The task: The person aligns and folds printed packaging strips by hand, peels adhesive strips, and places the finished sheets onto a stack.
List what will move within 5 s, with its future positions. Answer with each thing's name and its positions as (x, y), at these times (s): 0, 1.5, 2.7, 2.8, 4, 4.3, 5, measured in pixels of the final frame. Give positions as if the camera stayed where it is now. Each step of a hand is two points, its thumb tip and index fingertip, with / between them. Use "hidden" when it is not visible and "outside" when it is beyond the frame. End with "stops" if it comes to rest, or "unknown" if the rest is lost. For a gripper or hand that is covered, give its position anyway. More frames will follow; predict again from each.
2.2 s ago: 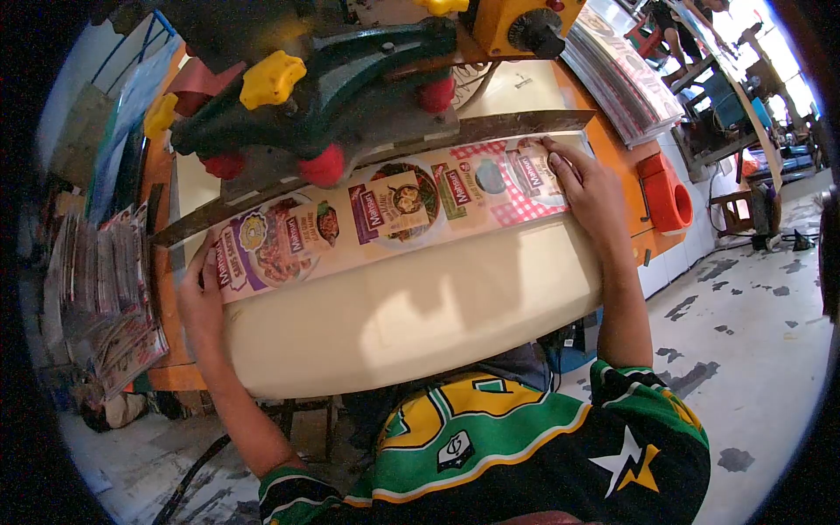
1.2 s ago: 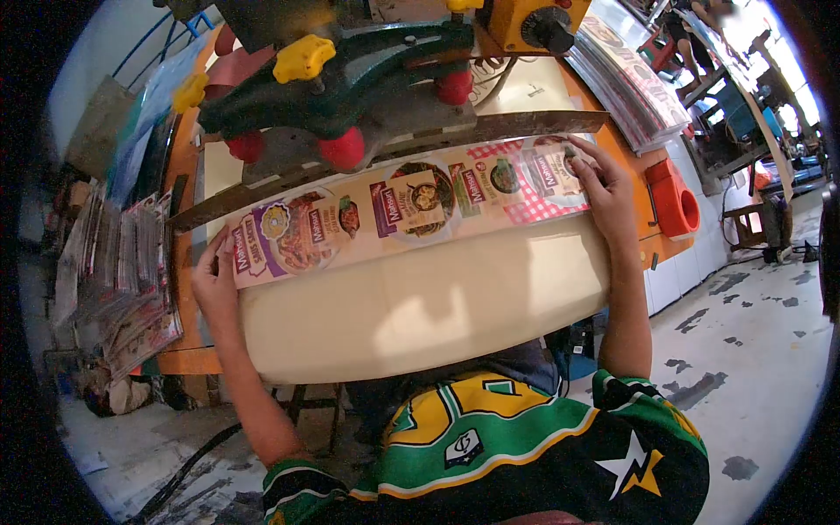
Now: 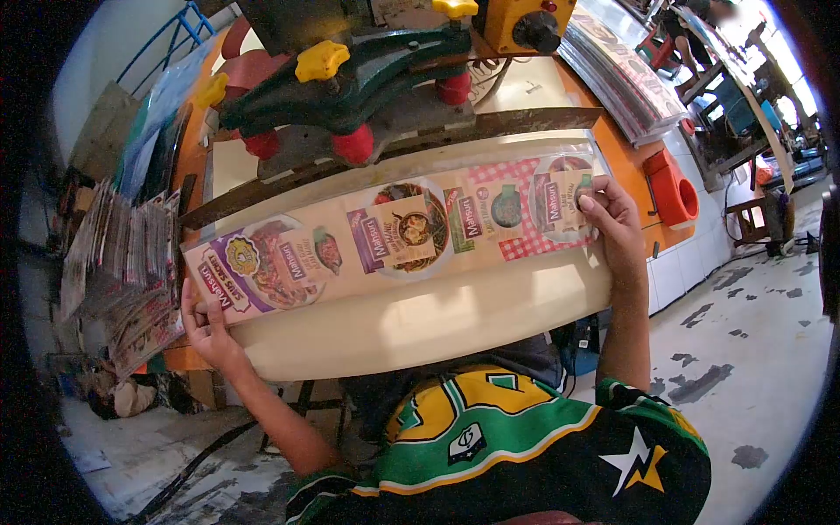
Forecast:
long printed packaging strip in clear plastic: (394, 231) (422, 266) (372, 284) (371, 283) (365, 287) stops
left hand: (213, 295)/(186, 279) (190, 346)/(195, 332) (407, 252)/(402, 208) (451, 266)/(452, 212) (371, 272)/(354, 226) (482, 205)/(472, 172) (510, 203)/(502, 196)
right hand: (585, 199)/(581, 190) (613, 191)/(602, 200) (508, 220)/(488, 216) (507, 224)/(490, 219) (503, 232)/(521, 173) (502, 236)/(526, 172) (497, 239)/(521, 174)

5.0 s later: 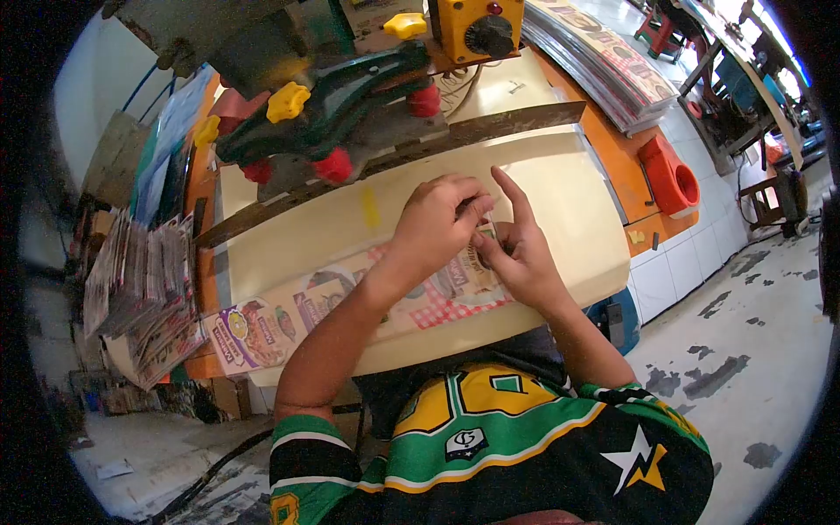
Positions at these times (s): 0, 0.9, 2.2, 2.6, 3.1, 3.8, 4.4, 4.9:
long printed packaging strip in clear plastic: (352, 291) (349, 298) (338, 301) (339, 301) (340, 298) (345, 302) (341, 311) (344, 310)
thin clear plastic peel-off strip: hidden hidden hidden hidden hidden hidden (418, 232) (404, 205)
left hand: (487, 206)/(480, 200) (482, 200)/(474, 202) (484, 205)/(481, 204) (482, 206)/(478, 200) (474, 198)/(470, 196) (438, 166)/(450, 180) (432, 237)/(421, 234) (419, 218)/(422, 222)
right hand: (479, 242)/(500, 176) (478, 240)/(495, 175) (474, 237)/(482, 197) (476, 231)/(479, 208) (474, 228)/(479, 240) (473, 231)/(475, 241) (468, 235)/(468, 243) (473, 246)/(465, 235)

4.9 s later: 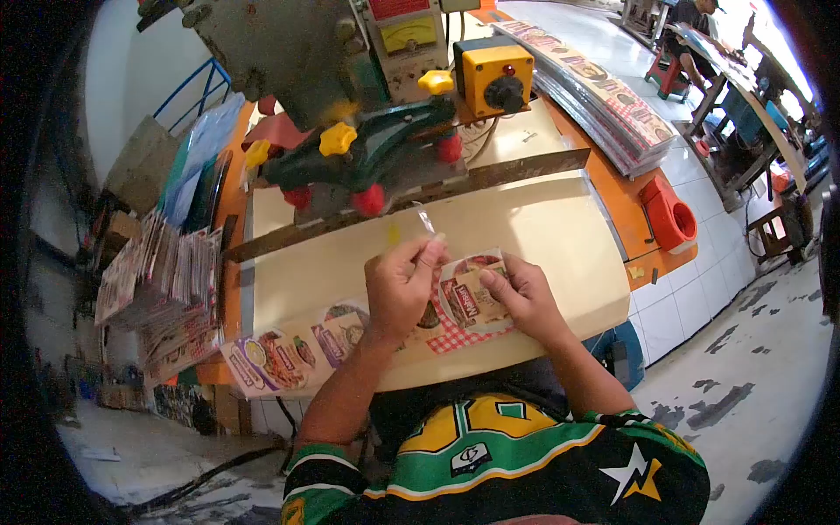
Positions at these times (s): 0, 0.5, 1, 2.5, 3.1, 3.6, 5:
long printed packaging strip in clear plastic: (367, 325) (380, 349) (543, 366) (408, 294) (397, 306) (400, 319) (399, 304)
thin clear plastic peel-off strip: (428, 236) (295, 308) (250, 403) hidden hidden hidden hidden
left hand: (441, 248)/(442, 252) (240, 299)/(252, 292) (123, 370)/(126, 362) (242, 328)/(244, 322) (224, 338)/(231, 334) (198, 343)/(208, 333) (168, 463)/(160, 451)
right hand: (486, 275)/(479, 267) (528, 303)/(523, 289) (745, 250)/(736, 244) (617, 225)/(608, 212) (591, 234)/(580, 217) (557, 291)/(542, 274) (558, 273)/(552, 257)

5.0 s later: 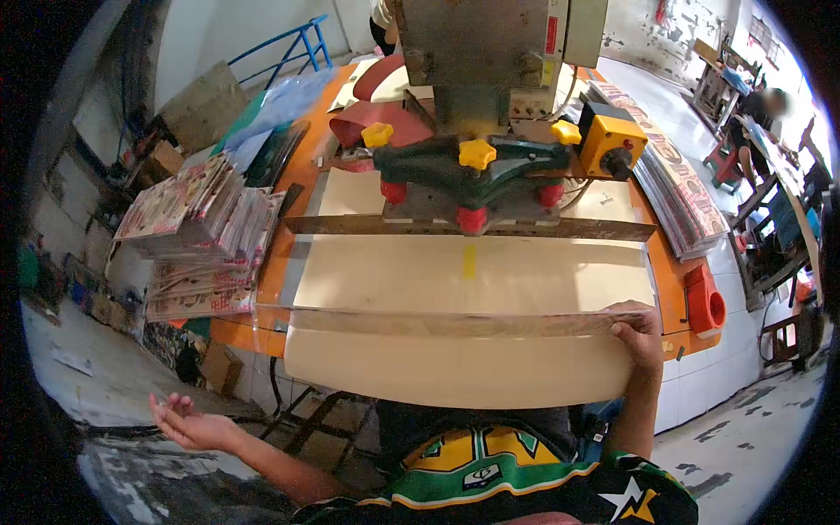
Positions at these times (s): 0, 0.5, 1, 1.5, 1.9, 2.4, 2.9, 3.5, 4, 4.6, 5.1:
long printed packaging strip in clear plastic: (459, 323) (451, 323) (443, 335) (438, 332) (436, 330) (437, 331) (448, 336) (464, 334) (474, 330) (465, 323) (467, 320)
left hand: (157, 409)/(151, 393) (203, 350)/(205, 327) (251, 313)/(255, 311) (253, 315)/(258, 323) (247, 321)/(254, 325) (248, 321)/(251, 323) (245, 324)/(249, 325) (246, 325)/(254, 325) (254, 319)/(261, 318) (268, 318)/(270, 302) (257, 313)/(268, 302)
right hand: (612, 330)/(608, 315) (608, 335)/(600, 321) (605, 339)/(596, 325) (605, 335)/(595, 324) (605, 336)/(594, 325) (606, 336)/(592, 326) (603, 340)/(591, 325) (626, 325)/(619, 315) (637, 317)/(631, 314) (635, 308)/(629, 305) (622, 307)/(610, 305)

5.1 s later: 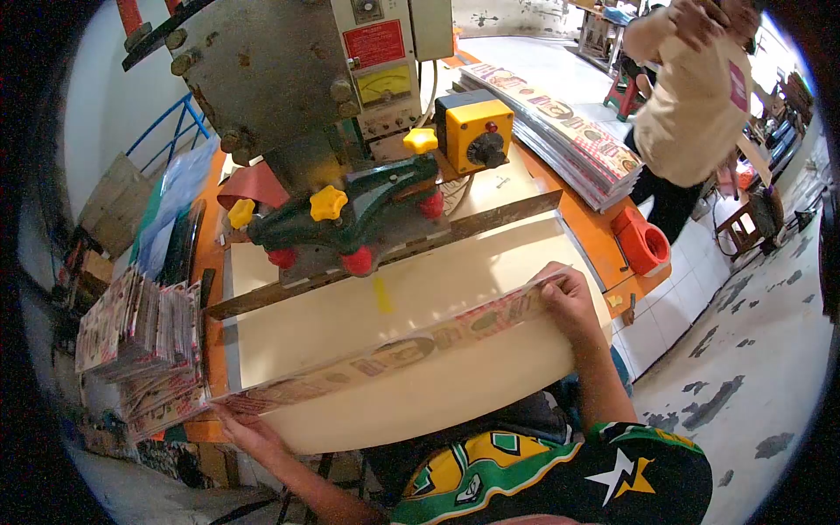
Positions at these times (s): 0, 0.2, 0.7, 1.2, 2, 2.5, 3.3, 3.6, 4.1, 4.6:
right hand: (544, 289)/(534, 289) (546, 295)/(538, 293) (555, 299)/(541, 294) (547, 299)/(536, 294) (558, 295)/(552, 290) (556, 294)/(545, 288) (540, 281)/(525, 282) stops

